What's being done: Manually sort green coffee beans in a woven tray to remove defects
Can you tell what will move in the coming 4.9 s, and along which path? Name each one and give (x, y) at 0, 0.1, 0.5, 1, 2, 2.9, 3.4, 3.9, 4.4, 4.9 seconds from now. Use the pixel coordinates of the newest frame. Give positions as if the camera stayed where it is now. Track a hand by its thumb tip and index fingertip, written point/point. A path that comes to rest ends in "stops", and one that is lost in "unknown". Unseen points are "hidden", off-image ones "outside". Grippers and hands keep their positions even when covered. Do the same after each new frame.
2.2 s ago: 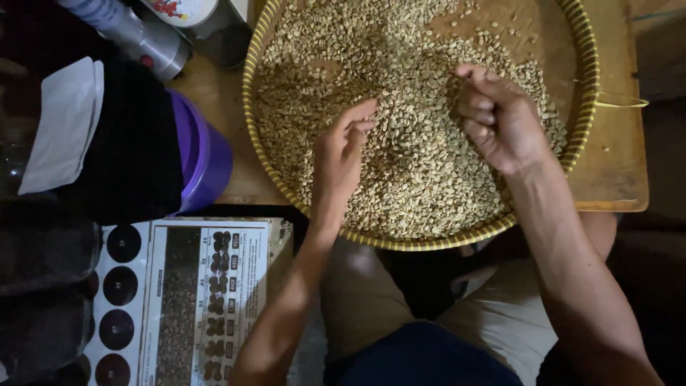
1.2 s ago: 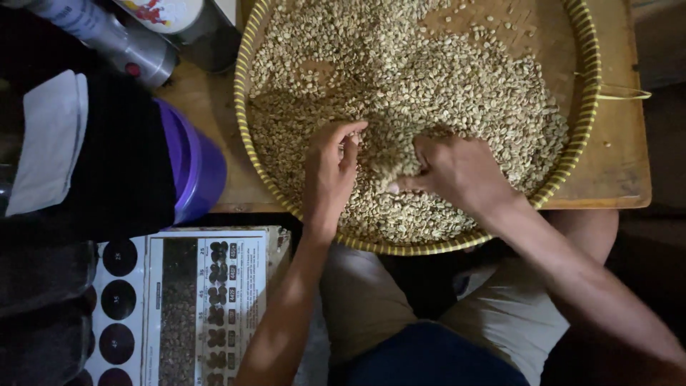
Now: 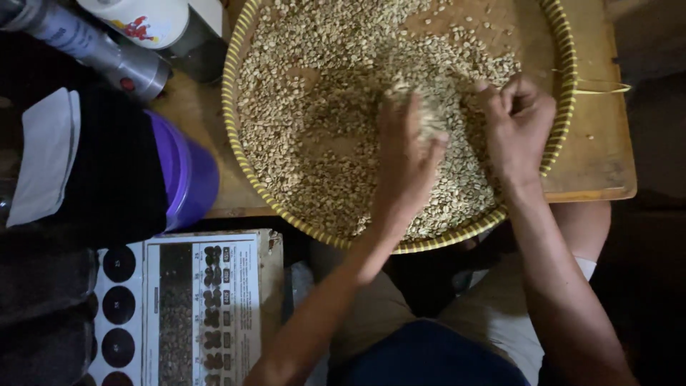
left hand: (439, 130)/(417, 88) (477, 136)/(443, 87) (421, 100)/(436, 55) (338, 100)/(341, 73) (347, 145)/(354, 138) (378, 183)/(380, 178) (368, 163)/(371, 156) (381, 159)/(372, 142) (393, 183)/(398, 179) (399, 183)/(398, 180)
right hand: (484, 87)/(500, 115) (497, 78)/(518, 115) (509, 77)/(531, 116) (531, 64)/(520, 109) (376, 162)/(371, 150) (421, 116)/(422, 127) (396, 142)/(391, 157) (397, 154)/(393, 160) (426, 114)/(425, 134) (419, 127)/(403, 136)

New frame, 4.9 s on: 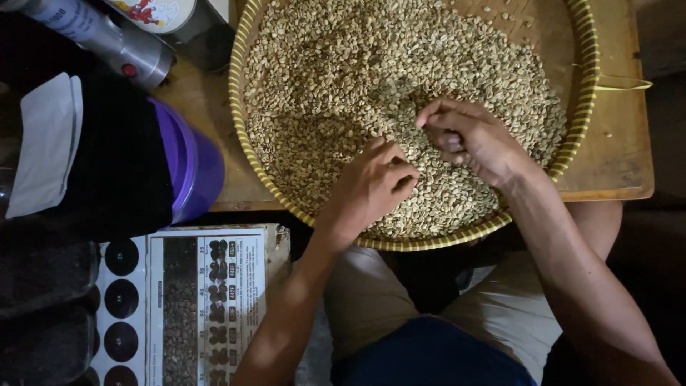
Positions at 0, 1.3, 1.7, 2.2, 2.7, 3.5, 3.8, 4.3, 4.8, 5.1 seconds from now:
left hand: (413, 179)/(412, 176) (358, 147)/(359, 110) (332, 135)/(350, 114) (365, 151)/(377, 127) (333, 128)/(339, 114) (332, 127)/(346, 112) (325, 126)/(339, 109) (359, 131)/(361, 126) (381, 142)/(379, 136) (381, 145)/(382, 141)
right hand: (437, 121)/(420, 130) (448, 103)/(442, 124) (460, 100)/(435, 96) (467, 83)/(447, 82) (455, 90)/(440, 93) (395, 136)/(376, 127) (421, 93)/(408, 87) (420, 102)/(400, 105) (415, 107)/(404, 114) (417, 107)/(402, 117)

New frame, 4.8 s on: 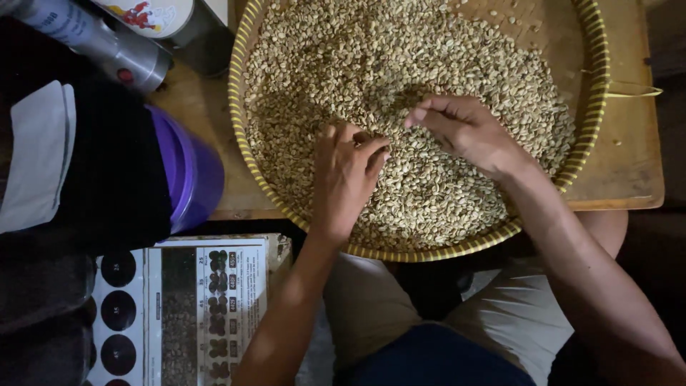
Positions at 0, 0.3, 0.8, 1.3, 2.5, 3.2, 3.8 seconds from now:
left hand: (385, 152)/(382, 146) (384, 155)/(386, 151) (375, 141)/(372, 134) (371, 145)/(360, 134) (344, 144)/(351, 138) (356, 153)/(361, 146) (353, 149)/(357, 145)
right hand: (420, 117)/(408, 125) (422, 118)/(407, 128) (404, 139)/(399, 154) (431, 113)/(426, 127) (400, 144)/(389, 135) (400, 156)/(386, 154) (379, 148)/(376, 141)

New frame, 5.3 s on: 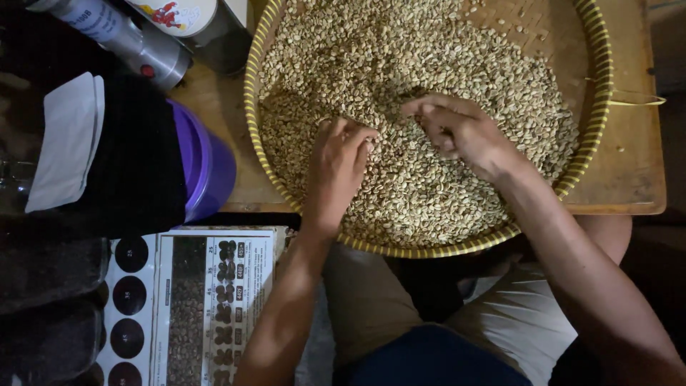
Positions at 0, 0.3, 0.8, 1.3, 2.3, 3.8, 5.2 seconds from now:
left hand: (367, 146)/(370, 138) (392, 153)/(393, 151) (379, 150)/(379, 145) (379, 151)/(383, 150) (393, 181)/(381, 156) (397, 162)/(398, 159) (358, 148)/(365, 143)
right hand: (428, 116)/(404, 116) (442, 104)/(424, 111) (421, 125)/(413, 126) (422, 133)/(412, 130) (437, 105)/(432, 124) (419, 130)/(411, 137) (407, 137)/(396, 146)

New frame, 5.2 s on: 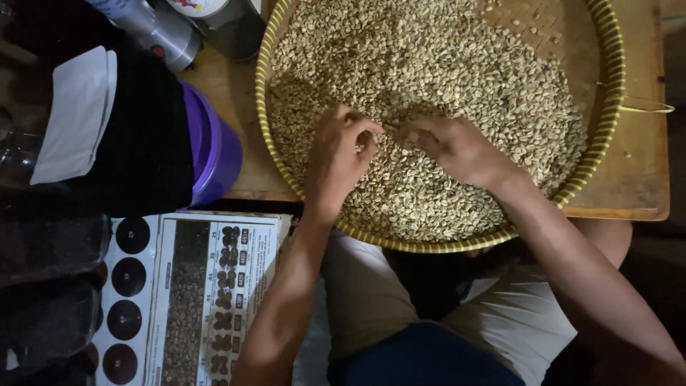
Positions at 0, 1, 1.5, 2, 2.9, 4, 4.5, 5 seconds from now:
left hand: (368, 139)/(376, 134) (369, 138)/(376, 135) (361, 133)/(372, 128) (383, 152)/(388, 151) (388, 157)/(401, 154) (382, 140)/(384, 138) (388, 153)/(387, 148) (405, 139)/(411, 138)
right hand: (419, 129)/(407, 138) (424, 127)/(408, 128) (434, 127)/(417, 126) (436, 136)/(415, 123) (431, 146)/(415, 139) (428, 141)/(410, 135) (439, 117)/(426, 112) (460, 98)/(441, 89)

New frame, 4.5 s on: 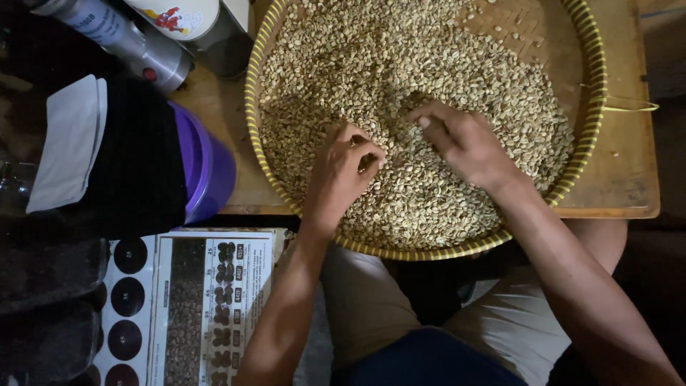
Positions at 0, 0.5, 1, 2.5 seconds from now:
left hand: (378, 164)/(376, 159) (393, 151)/(399, 149) (409, 157)/(414, 156) (378, 130)/(374, 114)
right hand: (424, 128)/(412, 123) (444, 109)/(424, 101) (441, 112)/(423, 104) (511, 69)/(487, 52)

